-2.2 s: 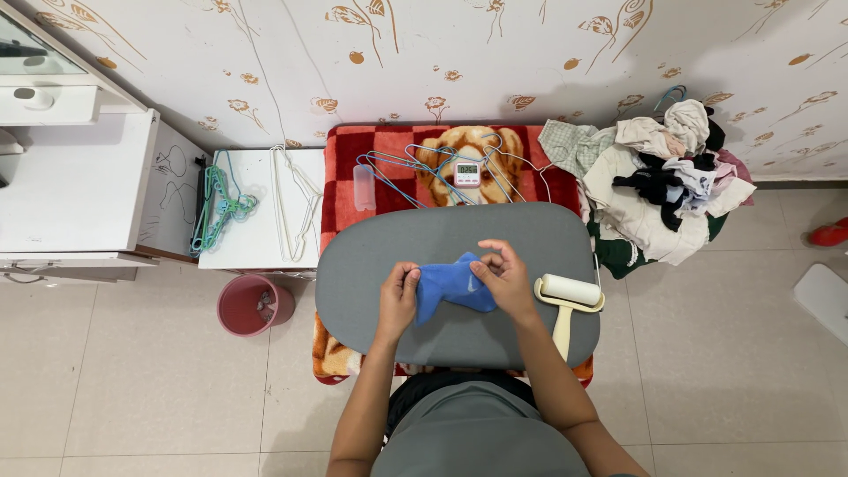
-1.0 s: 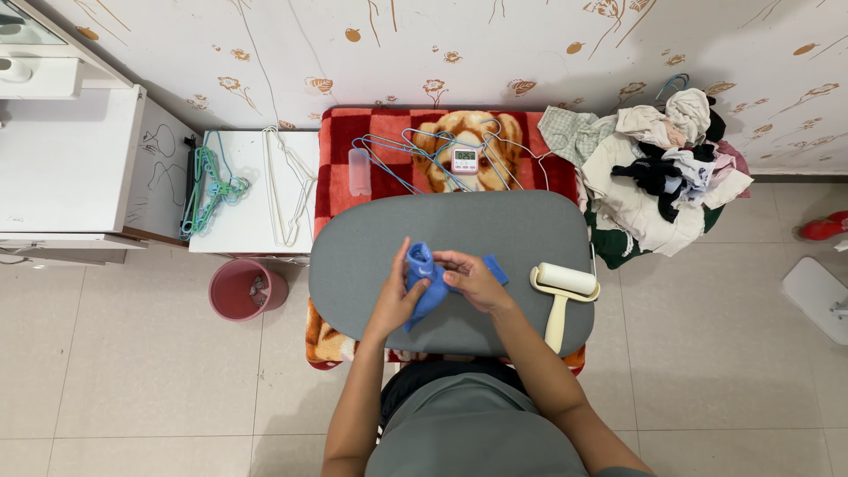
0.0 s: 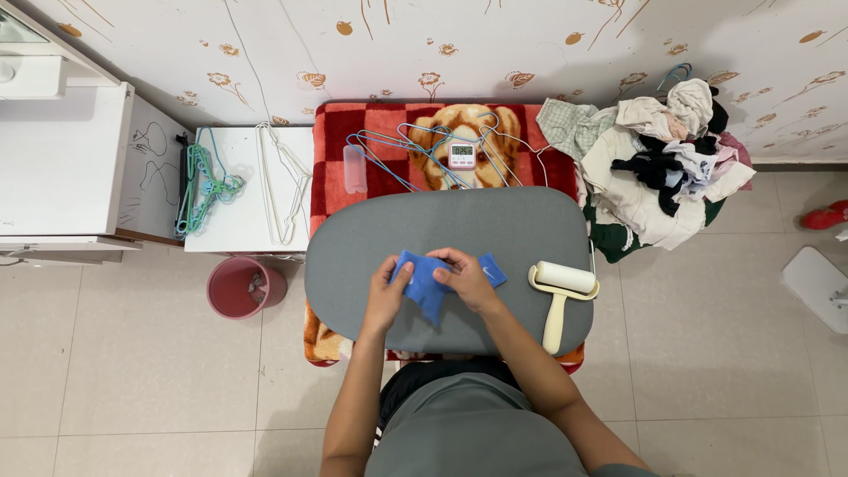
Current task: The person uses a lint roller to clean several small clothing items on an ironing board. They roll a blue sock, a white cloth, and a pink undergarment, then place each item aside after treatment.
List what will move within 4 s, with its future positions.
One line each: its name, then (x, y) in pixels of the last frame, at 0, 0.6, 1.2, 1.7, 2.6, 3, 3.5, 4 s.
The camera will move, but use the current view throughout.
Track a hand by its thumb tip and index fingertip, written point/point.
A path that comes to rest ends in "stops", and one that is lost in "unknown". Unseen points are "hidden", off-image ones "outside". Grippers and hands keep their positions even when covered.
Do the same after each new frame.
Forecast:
blue ankle sock: (424, 281) (417, 285) (410, 265) (405, 271) (401, 279) (401, 281) (398, 288) (400, 290)
left hand: (410, 265)/(414, 268) (396, 266)/(400, 265) (414, 277)/(421, 273) (400, 277)/(408, 268) (414, 287)/(412, 278) (396, 280)/(403, 281) (356, 263)/(359, 262) (369, 271)/(359, 259)
right hand: (435, 274)/(428, 261) (428, 274)/(423, 271) (426, 268)/(425, 265) (423, 272)/(429, 275) (427, 274)/(421, 278) (430, 274)/(423, 282) (423, 280)/(420, 283) (427, 289)/(431, 278)

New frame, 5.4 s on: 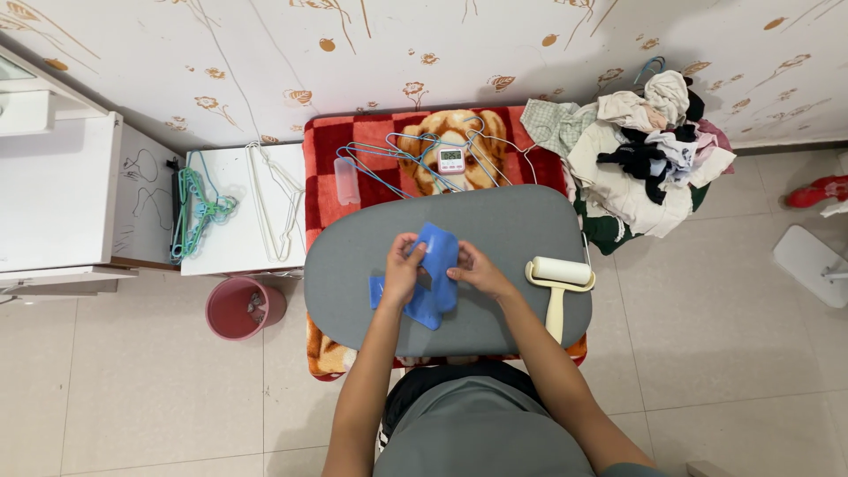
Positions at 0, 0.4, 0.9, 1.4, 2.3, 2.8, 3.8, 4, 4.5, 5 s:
cream lint roller: (559, 278) (559, 278) (559, 278) (552, 269) (434, 258) (407, 239) (438, 266) (453, 267) (487, 273) (456, 266)
left hand: (424, 245)/(420, 239) (413, 255)/(405, 240) (454, 261)/(446, 242) (461, 268)/(454, 247) (480, 312)/(463, 283) (478, 314)/(460, 282) (412, 268)/(413, 255) (413, 266)/(413, 254) (414, 265)/(413, 251) (368, 282)/(367, 273)
right hand: (449, 270)/(446, 248) (463, 254)/(461, 252) (512, 269)/(521, 271) (541, 286)/(554, 284) (443, 269)/(448, 257) (417, 246)/(424, 240) (448, 268)/(449, 264) (463, 270)/(467, 268) (498, 276)/(505, 280) (473, 276)/(470, 262)

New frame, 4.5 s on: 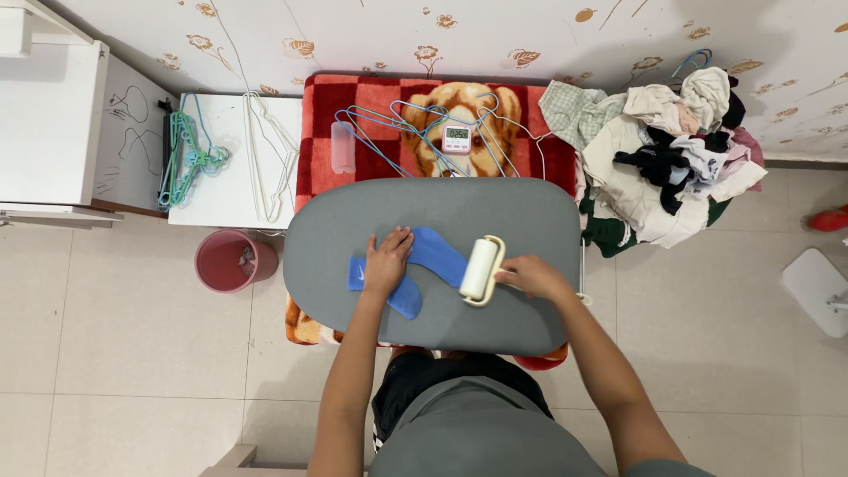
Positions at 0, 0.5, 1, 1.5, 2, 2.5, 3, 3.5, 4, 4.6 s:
cream lint roller: (484, 270) (451, 262) (371, 265) (324, 235) (378, 276) (432, 296) (483, 227) (494, 226) (440, 251) (469, 257)
left hand: (409, 250)/(411, 235) (359, 262)/(359, 253) (422, 323)/(414, 297) (420, 325)/(411, 298) (344, 281)/(343, 260) (364, 278)/(363, 261) (400, 234)/(404, 223) (402, 249)/(408, 245) (408, 242)/(416, 229) (412, 247)/(418, 228)
right hand: (495, 276)/(502, 280) (468, 275)/(467, 260) (383, 273)/(389, 260) (342, 245)/(348, 242) (395, 284)/(400, 269) (447, 307)/(453, 291) (472, 258)/(475, 249) (486, 255)/(487, 238) (451, 259)/(456, 252) (482, 265)/(487, 263)

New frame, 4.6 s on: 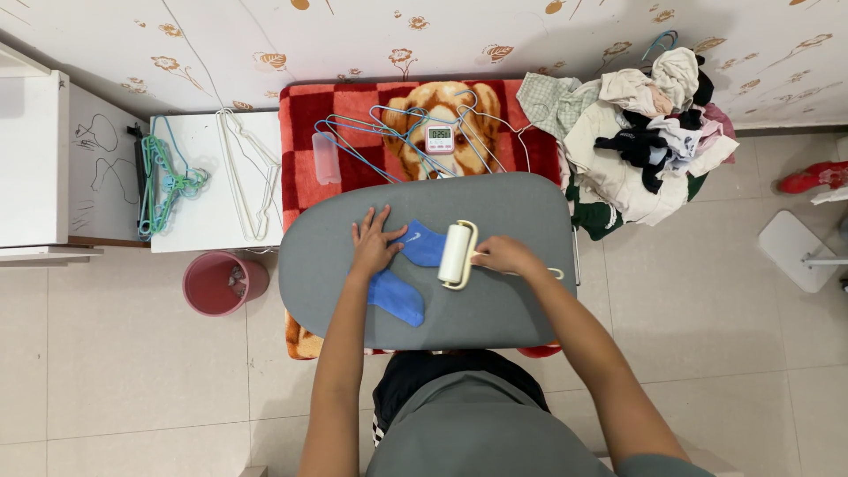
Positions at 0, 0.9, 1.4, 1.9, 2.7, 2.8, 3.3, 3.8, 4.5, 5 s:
blue ankle sock: (396, 297) (380, 293) (378, 313) (337, 302) (337, 302) (337, 302) (337, 302) (337, 302) (337, 302) (379, 291)
cream lint roller: (460, 254) (433, 236) (390, 274) (407, 271) (332, 274) (326, 270) (367, 270) (380, 294) (503, 217) (521, 218)
left hand: (402, 250)/(406, 230) (348, 276)/(353, 261) (354, 276)/(358, 267) (335, 303)/(336, 301) (420, 323)/(407, 302) (416, 323)/(405, 296) (354, 309)/(336, 289) (351, 290)/(345, 272) (355, 296)/(357, 277) (349, 274)/(333, 261)
right hand: (473, 261)/(478, 258) (448, 256)/(449, 245) (405, 294)/(403, 276) (428, 292)/(429, 271) (359, 282)/(366, 276) (349, 275)/(359, 267) (395, 274)/(398, 263) (398, 295)/(405, 284) (501, 234)/(511, 230) (477, 246)/(484, 238)

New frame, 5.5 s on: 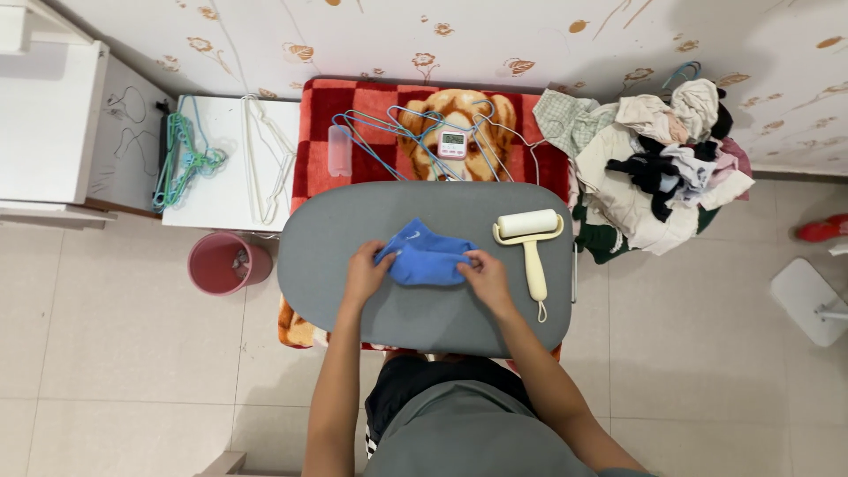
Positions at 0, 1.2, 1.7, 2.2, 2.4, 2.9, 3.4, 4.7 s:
blue ankle sock: (424, 268) (423, 293) (353, 354) (221, 436) (190, 462) outside outside outside
blue ankle sock: (428, 240) (423, 282) (388, 305) (311, 341) (289, 359) (276, 428) outside outside
left hand: (392, 256)/(386, 250) (401, 268)/(405, 253) (338, 289)/(336, 264) (289, 347)/(297, 325) (271, 371)/(259, 356) (295, 441)/(287, 429) outside outside
right hand: (456, 267)/(461, 256) (439, 273)/(429, 268) (378, 299)/(373, 280) (311, 332)/(301, 321) (298, 342)/(295, 345) (283, 425)/(291, 416) outside outside

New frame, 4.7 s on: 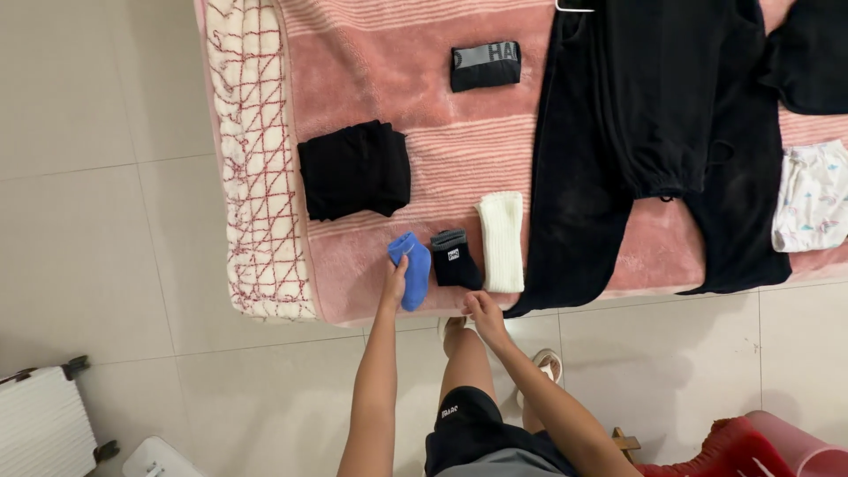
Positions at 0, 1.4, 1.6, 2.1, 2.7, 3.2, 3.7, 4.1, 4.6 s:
left hand: (406, 250)/(405, 241) outside outside outside outside outside outside outside outside
right hand: (469, 294)/(463, 296) outside outside outside outside outside outside outside outside

